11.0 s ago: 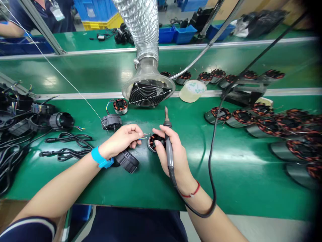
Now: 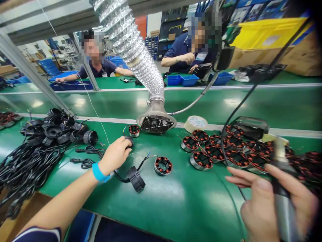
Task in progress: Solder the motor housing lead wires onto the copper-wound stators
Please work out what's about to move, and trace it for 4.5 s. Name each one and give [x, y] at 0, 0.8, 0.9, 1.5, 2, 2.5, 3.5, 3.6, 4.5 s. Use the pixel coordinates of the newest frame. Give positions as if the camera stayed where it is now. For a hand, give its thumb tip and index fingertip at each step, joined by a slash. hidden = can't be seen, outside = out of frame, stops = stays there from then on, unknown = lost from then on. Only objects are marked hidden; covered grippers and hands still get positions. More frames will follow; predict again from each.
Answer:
soldering iron: [283, 198] [166, 164] [163, 163] [165, 162] [171, 167] [164, 161] [184, 198] [183, 198] [184, 194]
black motor housing with cable: [136, 179] [137, 182] [137, 182] [137, 188] [137, 184] [137, 182] [139, 184] stops
left hand: [131, 150]/[132, 148] [146, 154]/[144, 156] [148, 155]/[146, 157] [151, 161]/[151, 163] [149, 160]/[149, 162] [148, 157]/[148, 161] [148, 157]/[148, 162] [148, 157]/[149, 161] [149, 156]/[150, 159]
right hand: [243, 172]/[244, 159] [157, 160]/[154, 148] [153, 160]/[152, 147] [153, 160]/[156, 148] [161, 164]/[161, 150] [157, 158]/[155, 146] [166, 185]/[172, 179] [166, 184]/[171, 179] [169, 183]/[174, 177]

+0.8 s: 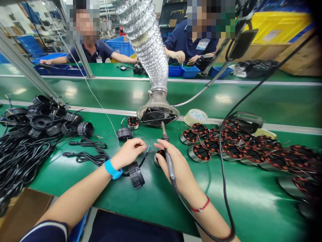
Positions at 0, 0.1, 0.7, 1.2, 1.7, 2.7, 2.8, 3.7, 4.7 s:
soldering iron: [169, 158] [165, 157] [168, 156] [174, 160] [165, 154] [187, 191] [186, 191] [187, 187] [169, 164]
left hand: [147, 147]/[145, 149] [149, 148]/[147, 151] [153, 154]/[152, 157] [149, 153]/[149, 155] [148, 150]/[148, 154] [148, 150]/[149, 155] [148, 150]/[149, 154] [149, 149]/[150, 152] [149, 148]/[150, 152]
right hand: [158, 154]/[156, 141] [155, 153]/[154, 140] [155, 153]/[159, 141] [162, 157]/[163, 143] [158, 151]/[157, 139] [168, 177]/[173, 172] [167, 177]/[173, 172] [170, 176]/[176, 170] [157, 158]/[160, 145]

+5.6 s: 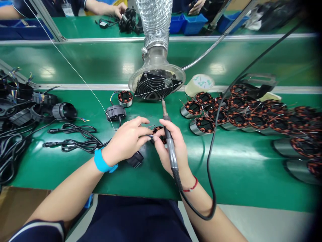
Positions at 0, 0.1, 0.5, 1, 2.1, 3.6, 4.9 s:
soldering iron: [170, 143] [170, 143] [169, 144] [193, 165] [188, 177] [173, 142] [173, 142]
black motor housing with cable: [135, 159] [134, 158] [131, 160] [133, 158] [133, 157] [130, 155] [135, 145]
left hand: [149, 136]/[152, 137] [148, 136]/[150, 138] [144, 135]/[147, 140] [143, 134]/[148, 139] [145, 133]/[148, 138] [140, 130]/[141, 126] [150, 129]/[143, 131]
right hand: [155, 137]/[158, 121] [156, 137]/[158, 121] [158, 140]/[157, 124] [173, 150]/[175, 138] [170, 165]/[174, 158] [161, 136]/[162, 121] [164, 139]/[164, 122]

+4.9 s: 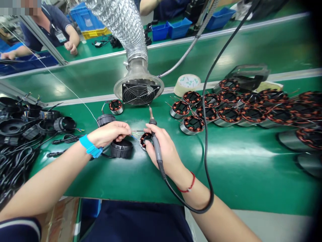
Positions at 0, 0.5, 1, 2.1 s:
black motor housing with cable: [122, 149] [120, 150] [123, 151] [121, 156]
left hand: [134, 134]/[129, 136] [132, 135]/[126, 136] [143, 137]/[134, 137] [142, 137]/[135, 141]

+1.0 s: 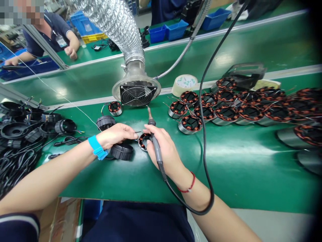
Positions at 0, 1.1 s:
right hand: [150, 142]/[143, 127] [143, 144]/[140, 128]

